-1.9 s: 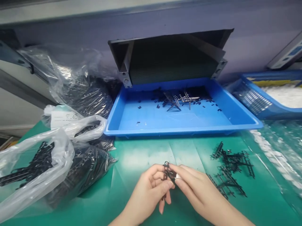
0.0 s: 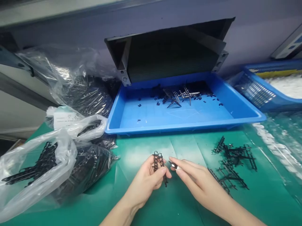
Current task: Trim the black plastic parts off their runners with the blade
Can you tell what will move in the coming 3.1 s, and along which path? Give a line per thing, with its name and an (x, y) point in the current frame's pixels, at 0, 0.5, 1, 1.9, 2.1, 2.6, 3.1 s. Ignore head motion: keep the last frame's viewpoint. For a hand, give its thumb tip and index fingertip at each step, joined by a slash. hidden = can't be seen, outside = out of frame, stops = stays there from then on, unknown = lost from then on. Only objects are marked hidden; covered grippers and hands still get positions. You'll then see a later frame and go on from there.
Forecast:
white-handled blade tool: (175, 166) (176, 172) (176, 174) (178, 164) (185, 170) (192, 179) (176, 172)
bunch of black plastic runners: (159, 165) (164, 169) (164, 170) (149, 172) (154, 171) (165, 174) (162, 167)
left hand: (167, 164)/(166, 165) (168, 169)/(170, 179) (171, 172)/(172, 176) (151, 174)/(145, 176) (157, 176)/(154, 175) (175, 175)/(172, 177) (169, 167)/(168, 170)
right hand: (178, 169)/(167, 159) (179, 174)/(166, 165) (179, 176)/(165, 165) (180, 166)/(171, 155) (176, 168)/(170, 158) (175, 165)/(176, 174) (178, 175)/(167, 168)

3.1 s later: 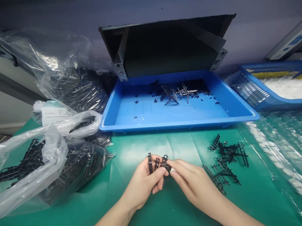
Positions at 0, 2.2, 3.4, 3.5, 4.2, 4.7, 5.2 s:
white-handled blade tool: (172, 169) (166, 188) (166, 188) hidden hidden hidden hidden
bunch of black plastic runners: (158, 164) hidden (165, 156) (166, 164) (177, 147) (184, 137) (177, 149)
black plastic runner with crossbars: hidden (199, 167) (179, 164) (178, 173) outside (251, 167) (237, 178)
black plastic runner with rings: hidden hidden hidden hidden (205, 150) (207, 150) (207, 158)
left hand: (165, 165)/(164, 168) (163, 157)/(168, 153) (174, 158)/(168, 162) (175, 163)/(169, 167) (201, 150)/(198, 156) (197, 138)/(186, 136) (188, 151)/(184, 153)
right hand: (173, 172)/(162, 165) (207, 164)/(205, 154) (186, 161)/(179, 161) (187, 166)/(175, 163) (288, 160)/(279, 158) (231, 140)/(214, 135) (216, 164)/(194, 170)

